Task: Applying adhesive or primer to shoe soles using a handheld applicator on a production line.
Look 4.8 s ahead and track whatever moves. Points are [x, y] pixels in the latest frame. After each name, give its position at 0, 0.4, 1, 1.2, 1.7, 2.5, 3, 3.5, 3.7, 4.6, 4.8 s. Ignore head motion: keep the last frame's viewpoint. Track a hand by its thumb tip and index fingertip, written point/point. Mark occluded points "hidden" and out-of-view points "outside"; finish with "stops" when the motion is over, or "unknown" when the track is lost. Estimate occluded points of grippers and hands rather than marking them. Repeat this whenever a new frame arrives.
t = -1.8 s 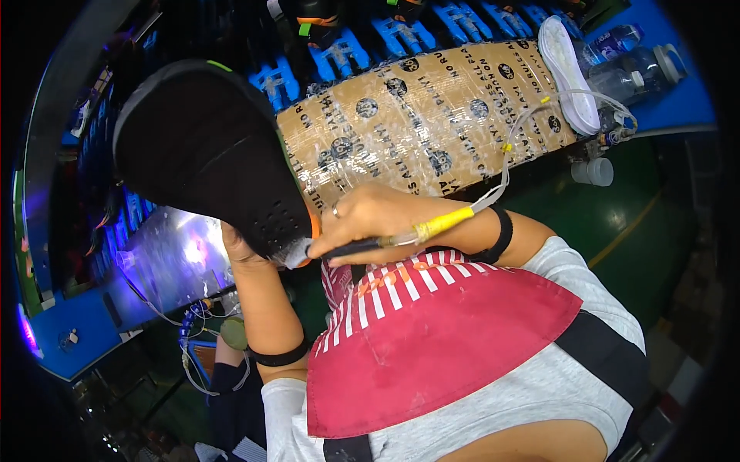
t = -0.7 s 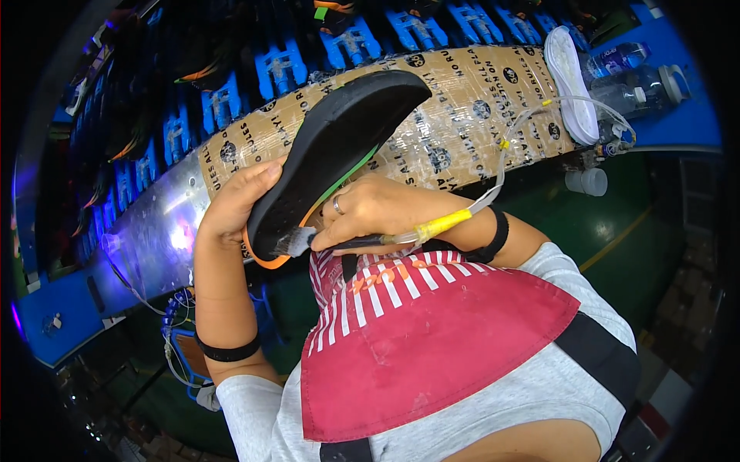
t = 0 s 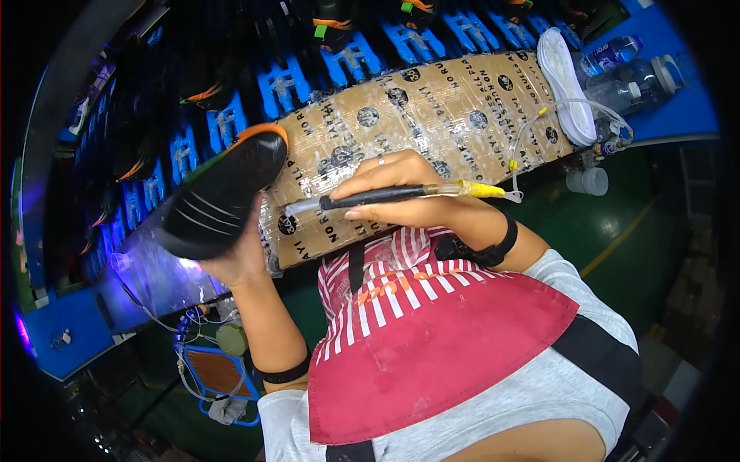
adhesive brush with black handle, yellow tape and feed tube: [387, 194] [393, 165] [348, 159] [321, 185] [315, 208] [329, 243] [351, 233] [365, 260] [367, 247] [385, 267] [369, 270]
black shoe sole with orange heel and green trim: [225, 194] [291, 212] [306, 198] [310, 196] [310, 193] [254, 176] [198, 196] [200, 175] [243, 159] [304, 211] [300, 210]
left hand: [189, 234]/[203, 187] [247, 237]/[293, 198] [265, 222]/[309, 180] [271, 223]/[317, 183] [266, 224]/[310, 181] [229, 227]/[268, 162] [188, 253]/[211, 166] [174, 246]/[209, 158] [193, 209]/[231, 158] [263, 180]/[283, 184] [254, 185]/[273, 190]
right hand: [354, 219]/[338, 200] [356, 180]/[345, 161] [305, 148]/[308, 126] [287, 167]/[288, 148] [290, 181]/[288, 165] [291, 245]/[274, 227] [310, 268]/[287, 250] [335, 285]/[310, 279] [338, 281]/[315, 276] [360, 270]/[332, 277] [355, 266]/[329, 274]

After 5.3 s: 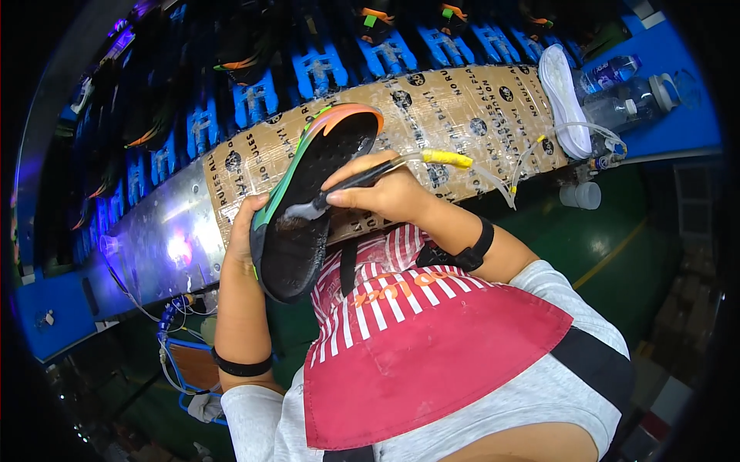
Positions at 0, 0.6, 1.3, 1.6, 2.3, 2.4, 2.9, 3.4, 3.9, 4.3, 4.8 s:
adhesive brush with black handle, yellow tape and feed tube: [372, 174] [363, 203] [380, 152] [365, 141] [373, 123] [372, 126] [383, 109] [429, 107] [455, 123] [466, 132] [475, 124]
black shoe sole with orange heel and green trim: [308, 202] [281, 184] [209, 172] [73, 229] hidden hidden hidden hidden hidden hidden hidden
black shoe sole with orange heel and green trim: hidden hidden hidden hidden hidden hidden hidden hidden [225, 168] [268, 184] [283, 208]
left hand: [263, 195]/[297, 190] [234, 195]/[273, 175] [191, 220]/[146, 209] [80, 330]/[56, 319] unknown
right hand: [334, 199]/[328, 186] [335, 212]/[323, 197] [358, 164]/[351, 145] [344, 154]/[339, 137] [343, 133]/[341, 118] [344, 135]/[342, 119] [353, 115]/[351, 101] [400, 107]/[397, 91] [429, 119]/[426, 101] [446, 129]/[441, 112] [460, 120]/[456, 106]

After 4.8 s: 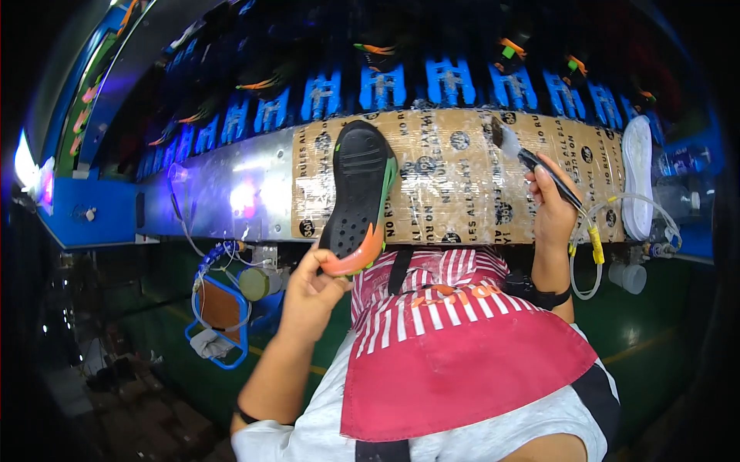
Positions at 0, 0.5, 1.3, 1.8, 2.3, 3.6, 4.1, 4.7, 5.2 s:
adhesive brush with black handle, yellow tape and feed tube: [549, 176] [537, 193] [474, 210] [396, 252] [412, 243] [416, 261] [416, 257] [418, 268] [419, 267]
black shoe sole with orange heel and green trim: [358, 196] [376, 192] [361, 181] [362, 176] [344, 175] [274, 150] [325, 133] [409, 182] [404, 187]
left hand: [344, 278]/[339, 257] [355, 204]/[390, 198] [346, 200]/[392, 190] [353, 214]/[389, 201] [335, 203]/[370, 193] [269, 198]/[328, 157] [297, 187]/[335, 157] [355, 185]/[378, 180] [356, 184]/[376, 184]
right hand: [537, 169]/[537, 154] [519, 187]/[520, 166] [438, 208]/[435, 181] [372, 245]/[363, 224] [385, 230]/[384, 210] [383, 280]/[367, 263] [382, 261]/[367, 247] [395, 277]/[378, 266] [392, 273]/[376, 264]

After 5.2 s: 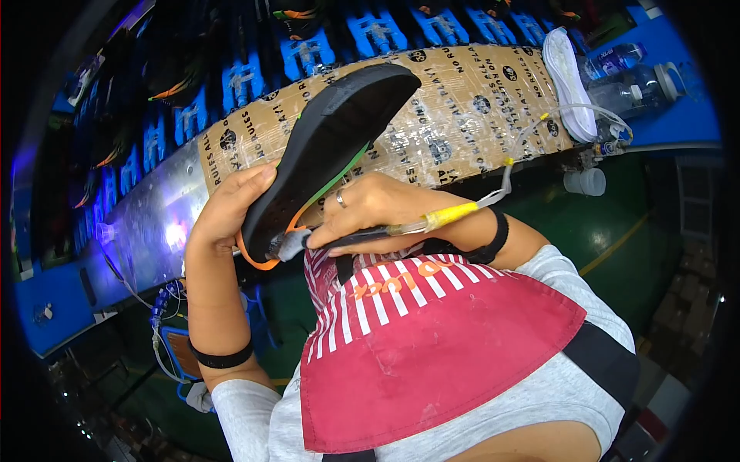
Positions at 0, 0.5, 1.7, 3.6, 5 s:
adhesive brush with black handle, yellow tape and feed tube: [368, 234] [391, 169] [332, 135] [301, 220] [346, 246]
black shoe sole with orange heel and green trim: [324, 156] [184, 169] [309, 170] [246, 147] [168, 147]
left hand: [270, 169]/[293, 164] [169, 207]/[184, 162] [254, 218]/[310, 173] [225, 209]/[270, 149] [148, 242]/[202, 135]
right hand: [340, 252]/[319, 249] [352, 188]/[338, 168] [293, 117]/[296, 99] [273, 228]/[261, 206] [323, 272]/[298, 262]

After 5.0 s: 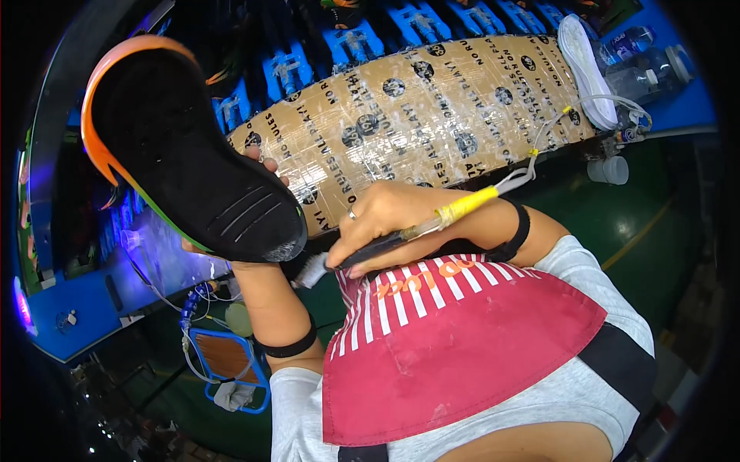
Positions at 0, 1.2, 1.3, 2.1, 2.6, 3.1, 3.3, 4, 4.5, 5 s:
adhesive brush with black handle, yellow tape and feed tube: [379, 246] [393, 245] [385, 247] [385, 182] [400, 154] [409, 145] [413, 135] [408, 121] [407, 114] [396, 105]
black shoe sole with orange heel and green trim: [191, 156] [334, 191] [336, 189] [333, 185] [315, 183] [262, 166] [237, 154] hidden hidden hidden
left hand: [176, 252]/[225, 142] [271, 167]/[296, 163] [277, 163]/[297, 159] [275, 180]/[309, 164] [259, 192]/[292, 167] [203, 239]/[213, 200] [237, 218]/[186, 216] [88, 413]/[68, 385] unknown
right hand: [357, 273]/[331, 265] [365, 259]/[342, 263] [362, 253]/[339, 259] [352, 211]/[342, 196] [358, 160]/[349, 141] [374, 157]/[364, 137] [381, 147]/[373, 127] [377, 132]/[369, 114] [381, 127]/[372, 109] [365, 118]/[359, 101]

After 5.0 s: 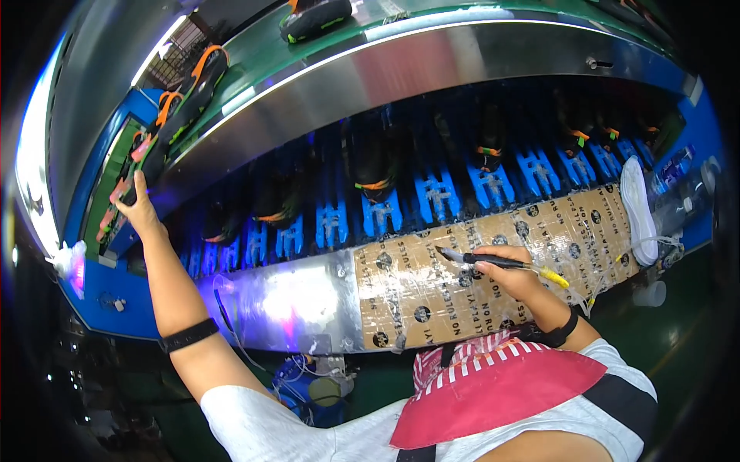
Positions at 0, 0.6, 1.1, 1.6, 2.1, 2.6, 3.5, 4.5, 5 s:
adhesive brush with black handle, yellow tape and feed tube: [499, 261] [498, 252] [498, 241] [487, 231] [474, 226] [457, 223] [529, 219] [578, 240] [582, 246]
black shoe sole with orange heel and green trim: hidden [128, 160] [128, 160] [128, 160] [128, 160] [134, 151] [120, 126] [461, 288] [471, 273]
left hand: [138, 171]/[119, 192] [151, 145]/[122, 165] [147, 138]/[132, 158] [138, 153]/[122, 181] [128, 188]/[119, 174] [135, 183]/[127, 173] [104, 264]/[105, 250] [407, 338]/[411, 326] [436, 291]/[470, 281]
right hand: [477, 267]/[475, 253] [477, 258]/[474, 245] [477, 246]/[476, 236] [469, 238]/[467, 225] [456, 233]/[456, 222] [435, 228]/[439, 219] [509, 219]/[508, 203] [564, 236]/[562, 222] [570, 242]/[566, 230]

